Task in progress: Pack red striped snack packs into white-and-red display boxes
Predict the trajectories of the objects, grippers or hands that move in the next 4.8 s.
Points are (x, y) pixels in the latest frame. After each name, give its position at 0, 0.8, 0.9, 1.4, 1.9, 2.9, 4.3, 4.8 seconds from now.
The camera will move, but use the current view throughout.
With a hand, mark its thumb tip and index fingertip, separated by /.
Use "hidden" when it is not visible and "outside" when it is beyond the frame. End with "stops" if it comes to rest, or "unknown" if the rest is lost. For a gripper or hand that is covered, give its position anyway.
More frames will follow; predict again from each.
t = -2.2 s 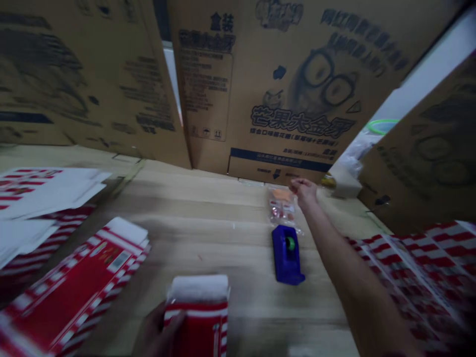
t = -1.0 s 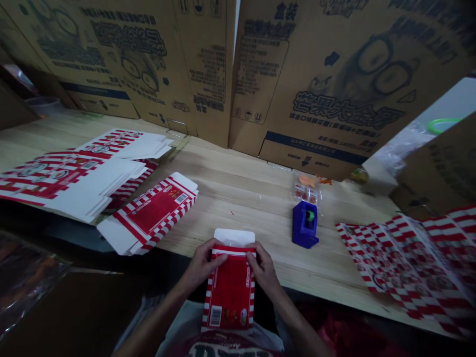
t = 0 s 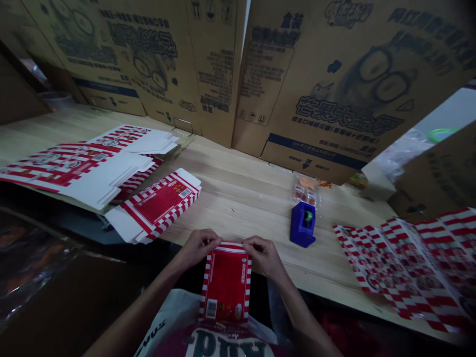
red striped snack pack: (226, 283) (226, 281) (226, 282) (228, 280) (227, 280) (234, 284) (337, 220) outside
red striped snack pack: (156, 204) (156, 204) (156, 204) (156, 204) (156, 204) (156, 204) hidden (172, 198)
left hand: (221, 241)/(223, 248) (220, 243)/(221, 245) (221, 243)/(222, 248) (226, 241)/(225, 246) (228, 242)/(222, 247) (237, 244)/(234, 247) unknown
right hand: (244, 245)/(241, 248) (242, 247)/(242, 247) (243, 247)/(242, 249) (314, 233)/(315, 232) (312, 233)/(309, 235) (241, 251)/(248, 249) (461, 247)/(443, 229) unknown

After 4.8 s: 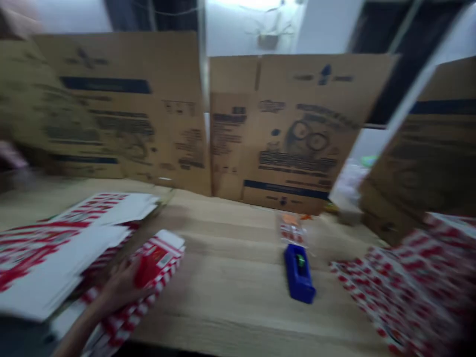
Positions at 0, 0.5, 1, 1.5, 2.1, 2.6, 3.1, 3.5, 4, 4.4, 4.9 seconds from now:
red striped snack pack: (145, 273) (183, 254) (228, 311) (224, 339) (225, 352) outside outside outside outside outside (221, 352)
left hand: (153, 277)/(145, 256) (178, 285)/(163, 235) (219, 320)/(213, 284) (212, 339)/(215, 343) (212, 305)/(212, 287) (213, 297)/(216, 293) (212, 308)/(214, 305) (210, 309)/(210, 314) (207, 314)/(209, 313) (211, 307)/(212, 304) (222, 288)/(222, 292)

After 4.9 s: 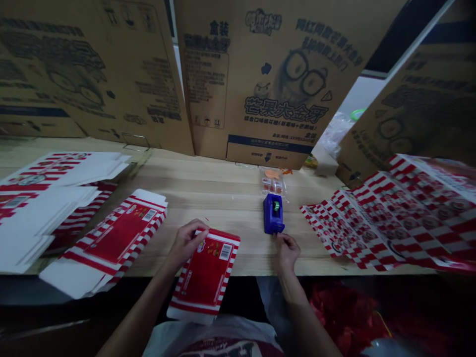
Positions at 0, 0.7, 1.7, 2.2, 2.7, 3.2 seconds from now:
red striped snack pack: (206, 274) (207, 279) (198, 253) (195, 244) (186, 254) (186, 255)
clear bag of snacks: (273, 182) (273, 182) (270, 182) (252, 167) (245, 233) (240, 243)
right hand: (278, 234)/(278, 237) (218, 244)/(227, 236) (280, 170)/(284, 169) (265, 157)/(263, 154) (247, 218)/(227, 213) (232, 231)/(217, 231)

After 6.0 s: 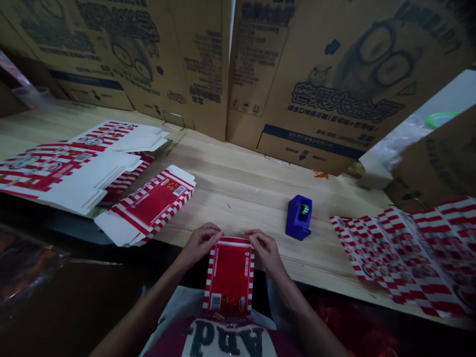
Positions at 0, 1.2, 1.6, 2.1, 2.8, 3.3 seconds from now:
left hand: (221, 236)/(224, 240) (227, 238)/(232, 231) (226, 238)/(230, 238) (230, 235)/(230, 238) (232, 236)/(229, 239) (235, 238)/(233, 243)
right hand: (249, 238)/(246, 244) (253, 232)/(254, 235) (250, 241)/(251, 244) (314, 228)/(313, 228) (303, 237)/(299, 240) (297, 237)/(294, 241)

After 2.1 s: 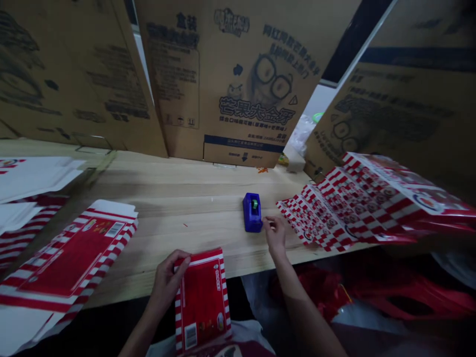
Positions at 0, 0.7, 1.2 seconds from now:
right hand: (263, 219)/(264, 219) (258, 229)/(257, 233) (252, 232)/(251, 236)

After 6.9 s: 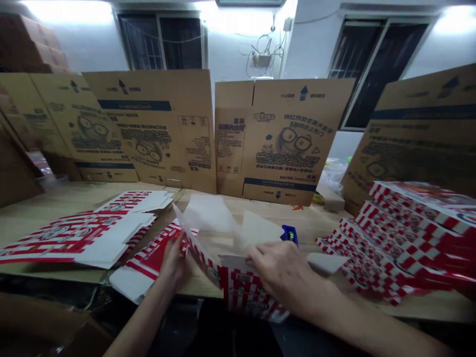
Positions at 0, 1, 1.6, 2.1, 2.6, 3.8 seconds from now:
white-and-red display box: (238, 260) (245, 266) (243, 269) (246, 271) (247, 275) (253, 279)
left hand: (186, 229)/(189, 231) (234, 209)/(228, 212) (215, 244)/(205, 227) (219, 248)/(212, 231) (229, 264)/(224, 240) (230, 257)/(222, 233)
right hand: (266, 262)/(255, 265) (221, 260)/(224, 266) (227, 256)/(223, 247) (289, 229)/(288, 218) (254, 261)/(265, 221) (251, 260)/(236, 236)

